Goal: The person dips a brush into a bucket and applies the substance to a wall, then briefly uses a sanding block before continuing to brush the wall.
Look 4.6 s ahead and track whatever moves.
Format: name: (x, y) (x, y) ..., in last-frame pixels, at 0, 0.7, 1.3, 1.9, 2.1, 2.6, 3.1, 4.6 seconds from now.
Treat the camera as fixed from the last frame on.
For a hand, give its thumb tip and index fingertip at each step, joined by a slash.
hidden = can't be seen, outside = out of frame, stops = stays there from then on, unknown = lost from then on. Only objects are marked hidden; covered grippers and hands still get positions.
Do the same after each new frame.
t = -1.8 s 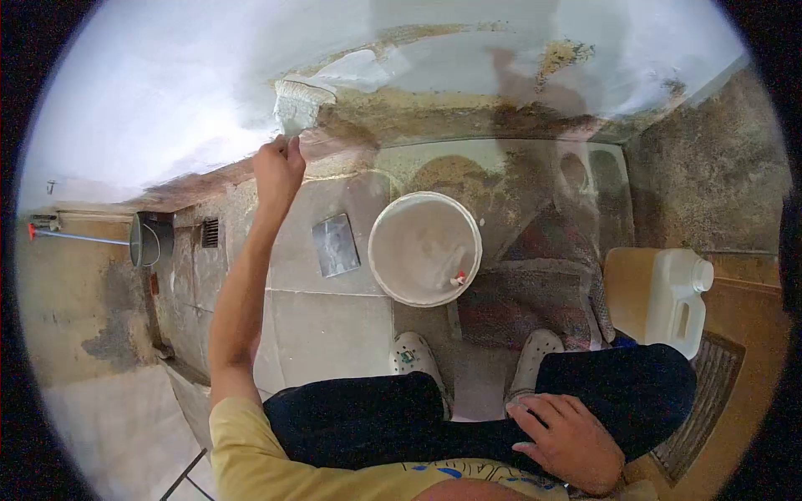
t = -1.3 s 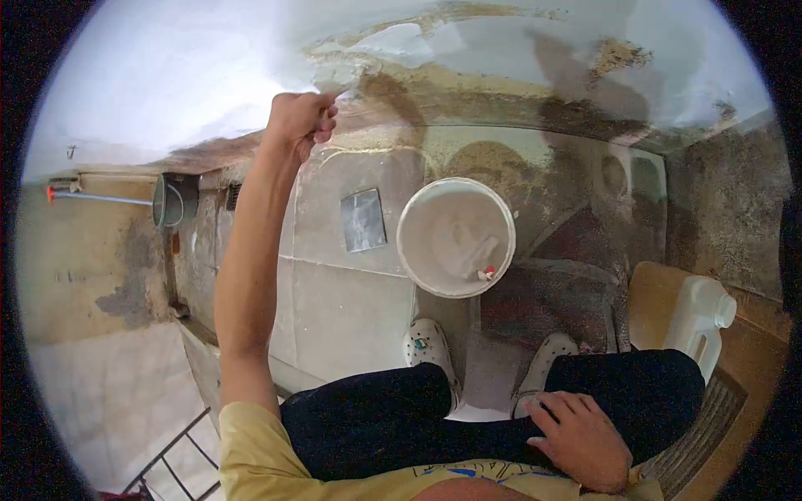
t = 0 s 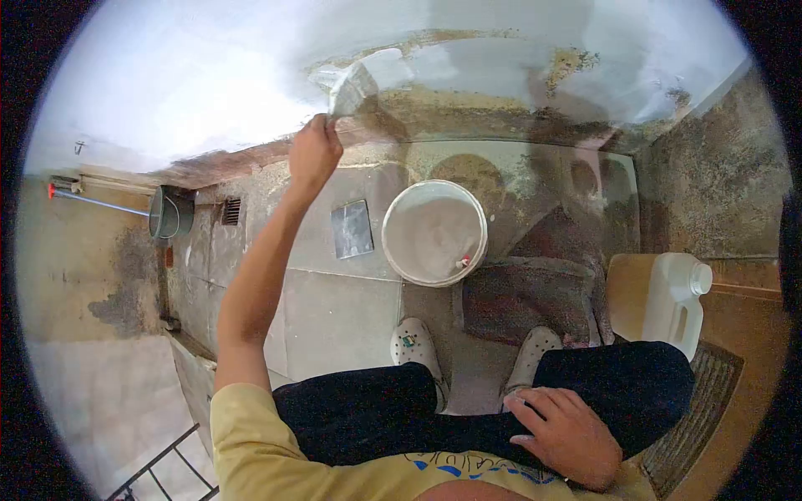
wide paint brush: (348, 94) (310, 117) (311, 86) (324, 83) (277, 108) (457, 47) (391, 66) (358, 80)
left hand: (332, 118)/(328, 121) (305, 145)/(305, 148) (289, 103)/(284, 101) (304, 100)/(297, 100) (265, 127)/(258, 132) (433, 63)/(421, 64) (376, 85)/(361, 100) (346, 108)/(336, 118)
right hand: (516, 444)/(511, 403) (510, 440)/(506, 400) (511, 437)/(509, 398) (508, 437)/(504, 396) (513, 443)/(507, 404) (499, 443)/(500, 402) (499, 428)/(495, 387) (503, 436)/(499, 396)

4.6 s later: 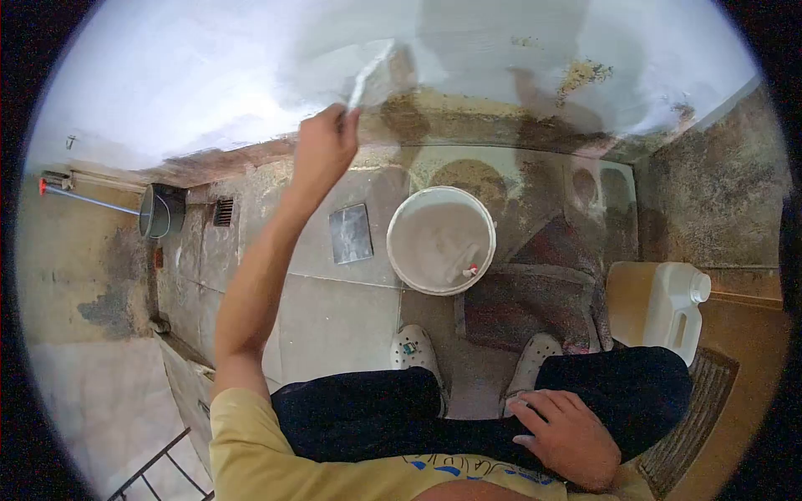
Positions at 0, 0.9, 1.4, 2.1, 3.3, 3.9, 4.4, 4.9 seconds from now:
wide paint brush: (371, 79) (375, 90) (434, 60) (517, 54) (297, 85) (541, 63) (251, 117) (502, 70)
left hand: (357, 108)/(346, 118) (359, 120)/(344, 130) (412, 84)/(395, 94) (495, 75)/(469, 81) (279, 104)/(273, 117) (512, 76)/(483, 79) (245, 138)/(236, 151) (473, 89)/(450, 92)

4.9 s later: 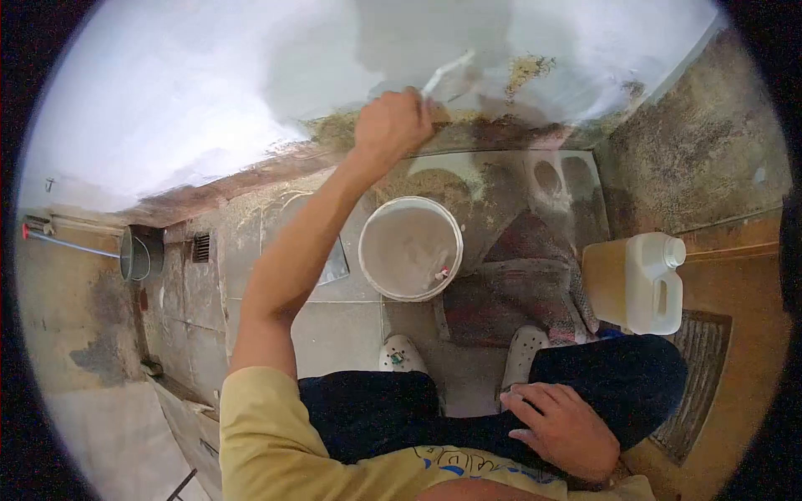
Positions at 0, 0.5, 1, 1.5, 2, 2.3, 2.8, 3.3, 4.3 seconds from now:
wide paint brush: (447, 78) (260, 156) (385, 97) (290, 168) (397, 97) (277, 163) (483, 85) (309, 133) (335, 123)
left hand: (422, 100)/(401, 106) (256, 183)/(249, 190) (370, 121)/(356, 127) (282, 193)/(274, 197) (384, 118)/(369, 126) (274, 183)/(270, 197) (462, 105)/(441, 110) (298, 157)/(288, 168) (326, 147)/(315, 160)

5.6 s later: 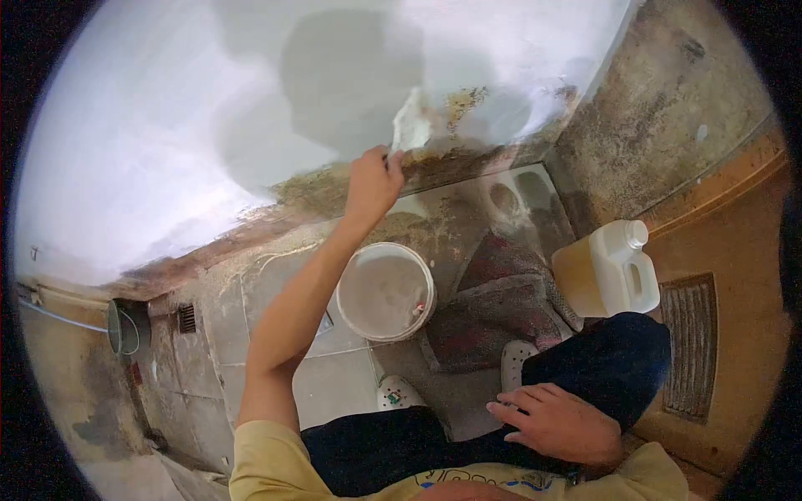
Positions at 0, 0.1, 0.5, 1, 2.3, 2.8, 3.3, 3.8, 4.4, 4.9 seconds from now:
wide paint brush: (409, 127) (408, 140) (428, 126) (440, 122) (356, 155) (365, 129) (218, 223) (424, 111) (202, 215) (413, 113)
left hand: (401, 151)/(390, 163) (396, 163)/(388, 175) (412, 149)/(405, 157) (428, 139)/(428, 156) (339, 190)/(330, 194) (349, 158)/(338, 167) (217, 249)/(213, 255) (402, 137)/(385, 143) (197, 241)/(194, 251) (389, 135)/(374, 143)
right hand: (512, 438)/(496, 404) (515, 438)/(499, 404) (515, 427)/(499, 394) (514, 426)/(500, 394) (518, 431)/(500, 401) (516, 432)/(502, 399) (514, 432)/(496, 402) (503, 441)/(483, 407) (505, 434)/(483, 406) (493, 445)/(474, 411)

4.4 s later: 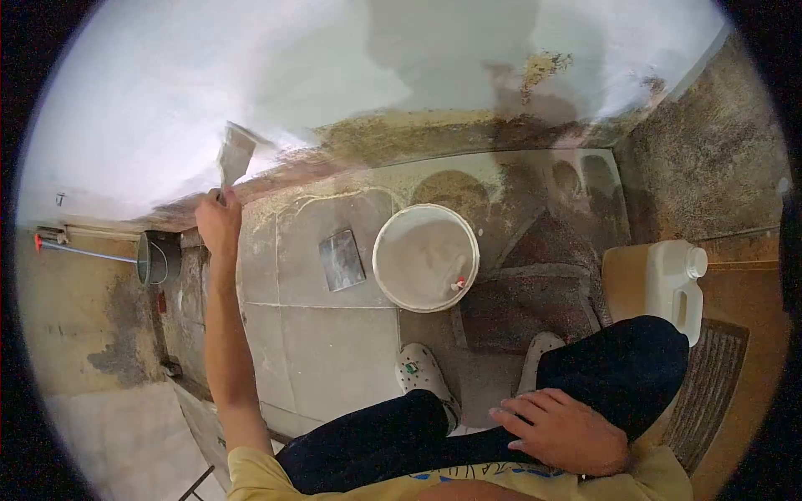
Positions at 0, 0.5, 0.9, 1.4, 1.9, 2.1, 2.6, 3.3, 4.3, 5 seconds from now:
wide paint brush: (234, 157) (487, 67) (269, 118) (339, 163) (427, 258) (440, 253) (443, 251) (447, 249) (419, 239) (525, 116)
left hand: (226, 183)/(223, 193) (456, 88)/(437, 95) (251, 145)/(248, 153) (307, 182)/(295, 191) (407, 255)/(402, 254) (423, 259)/(418, 259) (432, 263)/(425, 261) (432, 265)/(427, 266) (384, 254)/(374, 236) (502, 143)/(490, 147)
right hand: (514, 445)/(501, 411) (498, 455)/(490, 417) unknown

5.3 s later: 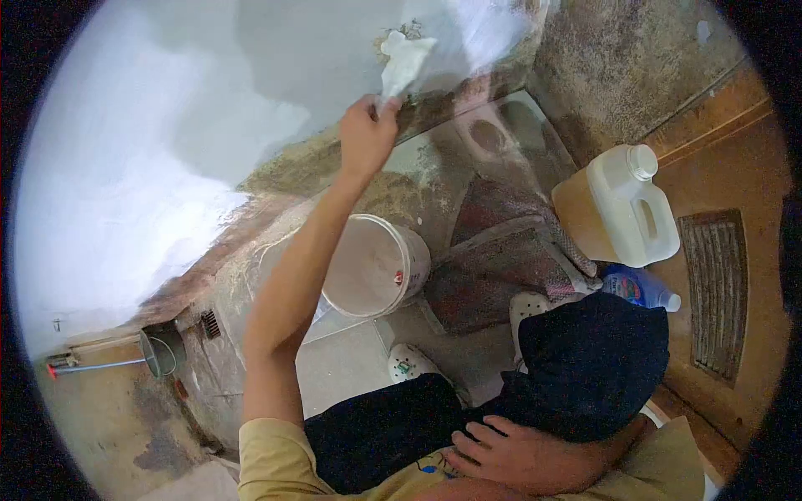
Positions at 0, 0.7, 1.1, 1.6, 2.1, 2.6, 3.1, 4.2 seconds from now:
wide paint brush: (401, 66) (392, 67) (426, 83) (390, 71) (409, 58) (435, 48) (382, 87) (399, 60)
left hand: (390, 94)/(383, 108) (387, 91)/(394, 109) (426, 108)/(430, 130) (380, 106)/(385, 115) (396, 87)/(403, 95) (419, 74)/(427, 83) (366, 118)/(373, 126) (380, 88)/(392, 97)
right hand: (481, 474)/(449, 452) (491, 470)/(461, 451) (510, 473)/(483, 450) (521, 473)/(502, 446) (522, 470)/(504, 444) (518, 452)/(496, 432) (514, 457)/(488, 440) (499, 461)/(485, 432)

